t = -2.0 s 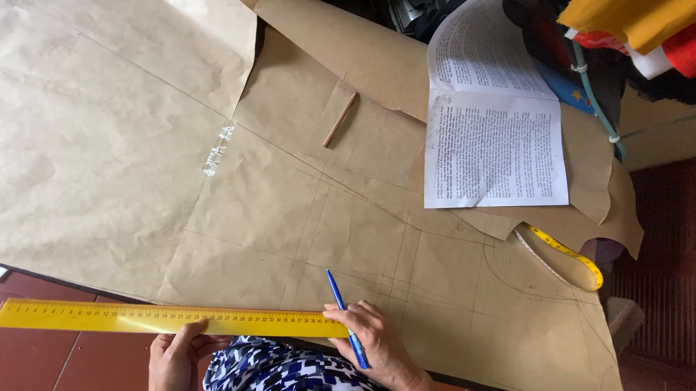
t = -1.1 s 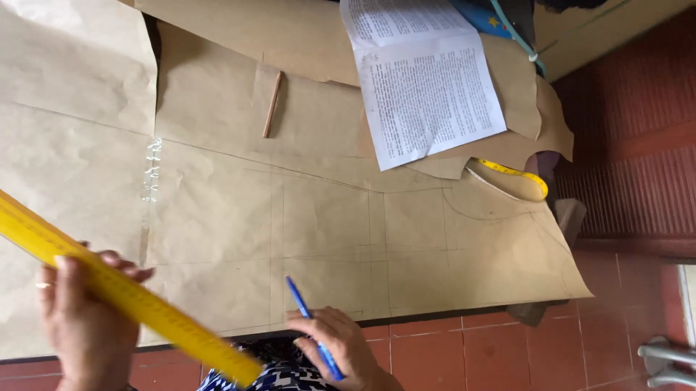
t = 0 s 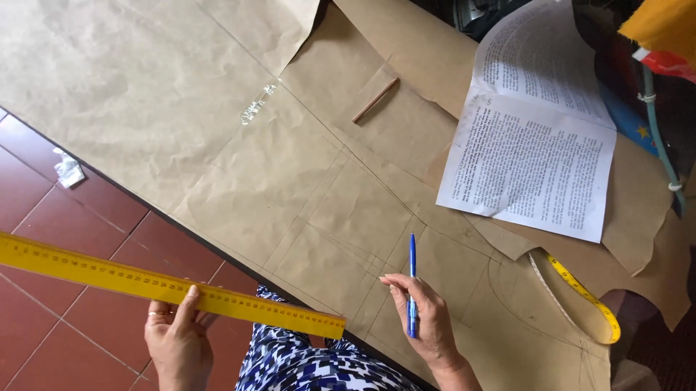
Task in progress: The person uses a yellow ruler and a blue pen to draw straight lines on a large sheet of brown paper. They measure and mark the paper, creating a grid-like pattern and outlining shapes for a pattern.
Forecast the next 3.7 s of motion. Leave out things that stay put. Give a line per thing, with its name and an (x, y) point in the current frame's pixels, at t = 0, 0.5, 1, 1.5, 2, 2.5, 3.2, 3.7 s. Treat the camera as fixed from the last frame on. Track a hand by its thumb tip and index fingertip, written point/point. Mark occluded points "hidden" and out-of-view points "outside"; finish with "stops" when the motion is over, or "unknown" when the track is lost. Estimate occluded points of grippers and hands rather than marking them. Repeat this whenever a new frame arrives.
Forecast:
long yellow ruler: (158, 286) (183, 283) (200, 248) (138, 171) (168, 159) (198, 172) (188, 155) (189, 161)
blue pen: (412, 286) (459, 278) (407, 296) (281, 249) (318, 258) (341, 285) (328, 267) (322, 266)
left hand: (192, 287)/(181, 293) (216, 292)/(211, 285) (227, 261)/(224, 251) (125, 167)/(132, 172) (87, 110)/(56, 82) (104, 109)/(101, 106) (114, 118)/(106, 92) (112, 120)/(101, 97)
right hand: (392, 289)/(387, 278) (437, 279)/(432, 268) (371, 306)/(382, 283) (266, 259)/(262, 241) (289, 251)/(303, 238) (315, 263)/(332, 260) (309, 246)/(316, 244) (305, 247)/(310, 244)

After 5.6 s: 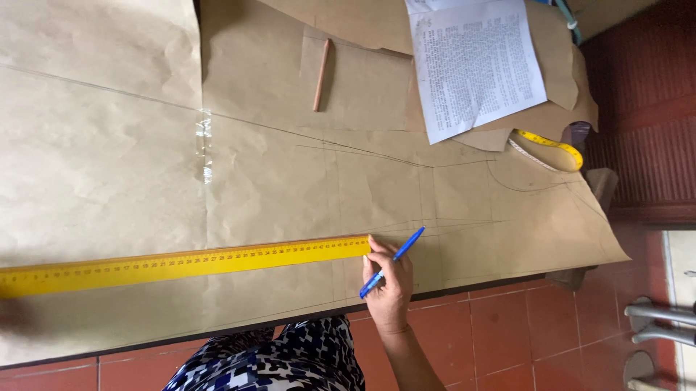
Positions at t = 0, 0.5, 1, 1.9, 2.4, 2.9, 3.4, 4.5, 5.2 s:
long yellow ruler: (179, 264) (192, 269) (246, 350) (436, 289) (436, 280) (441, 280) (443, 287) (444, 286) (435, 281)
blue pen: (393, 262) (385, 262) (538, 185) (508, 171) (506, 172) (480, 188) (463, 190) (468, 189) (482, 178)
right hand: (364, 256)/(367, 256) (364, 260)/(364, 262) (545, 182)/(515, 174) (508, 173)/(487, 165) (506, 174)/(486, 167) (477, 195)/(460, 189) (456, 197)/(447, 195) (462, 195)/(451, 191) (477, 182)/(465, 178)

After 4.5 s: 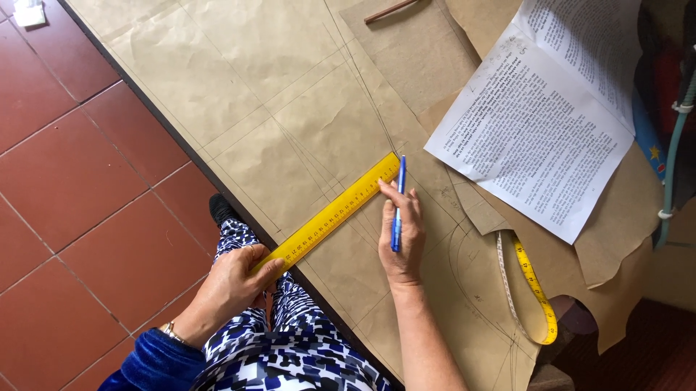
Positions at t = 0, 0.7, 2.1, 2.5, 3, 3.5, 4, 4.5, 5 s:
long yellow ruler: (284, 256) (288, 254) (287, 255) (287, 255) (286, 254) (286, 253) (287, 251) (197, 318) (198, 323)
blue pen: (399, 204) (420, 207) (420, 208) (420, 208) (404, 203) stops
left hand: (283, 259)/(279, 276) (281, 260)/(276, 278) (283, 261)/(279, 280) (282, 260)/(278, 279) (282, 259)/(277, 278) (282, 258)/(276, 277) (282, 257)/(278, 275) (213, 310)/(212, 313) (217, 312)/(218, 321)
right hand: (389, 203)/(383, 187) (412, 205)/(406, 191) (413, 206)/(406, 192) (412, 205)/(405, 191) (394, 204)/(387, 186) (396, 202)/(387, 186) stops

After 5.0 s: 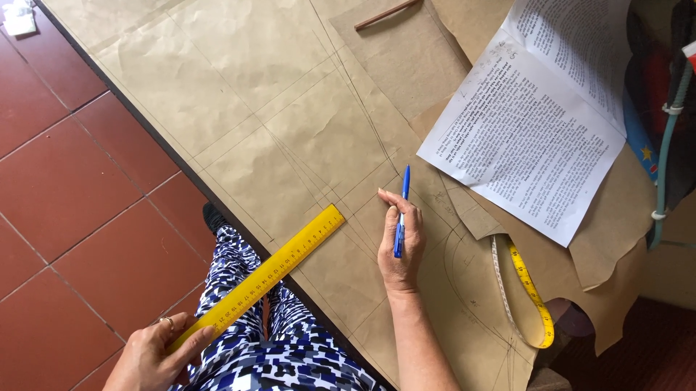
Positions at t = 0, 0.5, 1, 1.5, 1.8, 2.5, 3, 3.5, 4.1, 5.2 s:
long yellow ruler: (194, 338) (195, 339) (201, 335) (201, 336) (199, 337) (32, 155) outside outside outside outside
blue pen: (402, 212) (403, 212) (404, 217) (401, 217) (402, 218) (368, 149) outside outside outside outside
left hand: (212, 326)/(214, 334) (213, 327)/(216, 335) (216, 325)/(217, 333) (219, 325)/(216, 329) (220, 325)/(220, 334) (50, 139)/(62, 155) outside outside outside outside
right hand: (395, 209)/(385, 195) (396, 210)/(387, 196) (396, 215)/(386, 202) (393, 215)/(383, 203) (393, 214)/(385, 203) (358, 143)/(353, 133) outside outside outside outside

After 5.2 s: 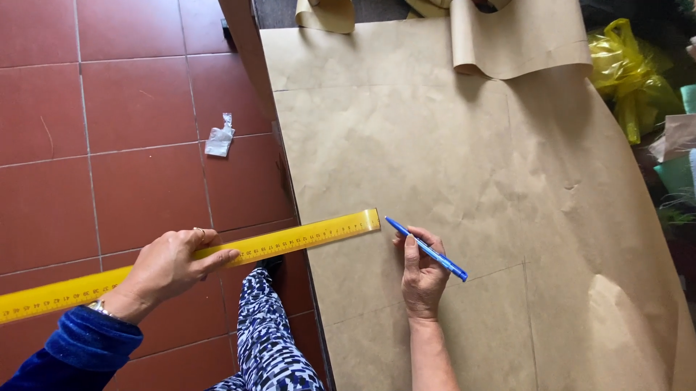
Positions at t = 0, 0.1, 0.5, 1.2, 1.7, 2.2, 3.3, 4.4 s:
long yellow ruler: (174, 268) (173, 271) (168, 271) (174, 266) (178, 266) (182, 265) (185, 265) (151, 110)
blue pen: (426, 249) (424, 248) (428, 258) (426, 258) (427, 261) (426, 261) (420, 260) (394, 110)
left hand: (233, 252)/(215, 265) (232, 253)/(213, 267) (230, 254)/(214, 249) (230, 252)/(212, 243) (231, 255)/(209, 259) (232, 257)/(204, 264) (220, 258)/(204, 262) (203, 103)/(190, 112)
right hand: (410, 237)/(409, 228) (408, 236)/(407, 226) (405, 242)/(407, 240) (406, 243)/(402, 237) (405, 245)/(402, 241) (405, 245)/(400, 243) (402, 246)/(396, 243) (376, 98)/(373, 97)

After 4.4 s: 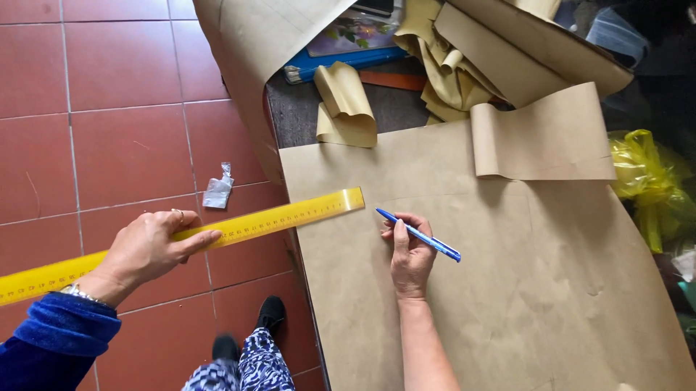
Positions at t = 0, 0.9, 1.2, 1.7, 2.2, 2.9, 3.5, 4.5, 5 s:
long yellow ruler: (163, 247) (172, 241) (171, 240) (175, 240) (176, 241) (174, 242) (119, 189) (380, 364) (383, 346)
blue pen: (419, 235) (412, 238) (412, 238) (414, 240) (412, 238) (408, 240) (416, 306) outside outside
left hand: (218, 233)/(203, 234) (221, 230)/(202, 237) (219, 230)/(198, 236) (220, 235)/(196, 236) (214, 236)/(195, 237) (207, 239)/(194, 245) (123, 155)/(127, 163) (337, 199)/(333, 191) (345, 214)/(351, 191)
right hand: (400, 221)/(396, 216) (393, 224)/(390, 218) (393, 225)/(389, 219) (394, 225)/(390, 221) (392, 226)/(387, 221) (391, 227)/(386, 224) (405, 288)/(389, 271) outside outside

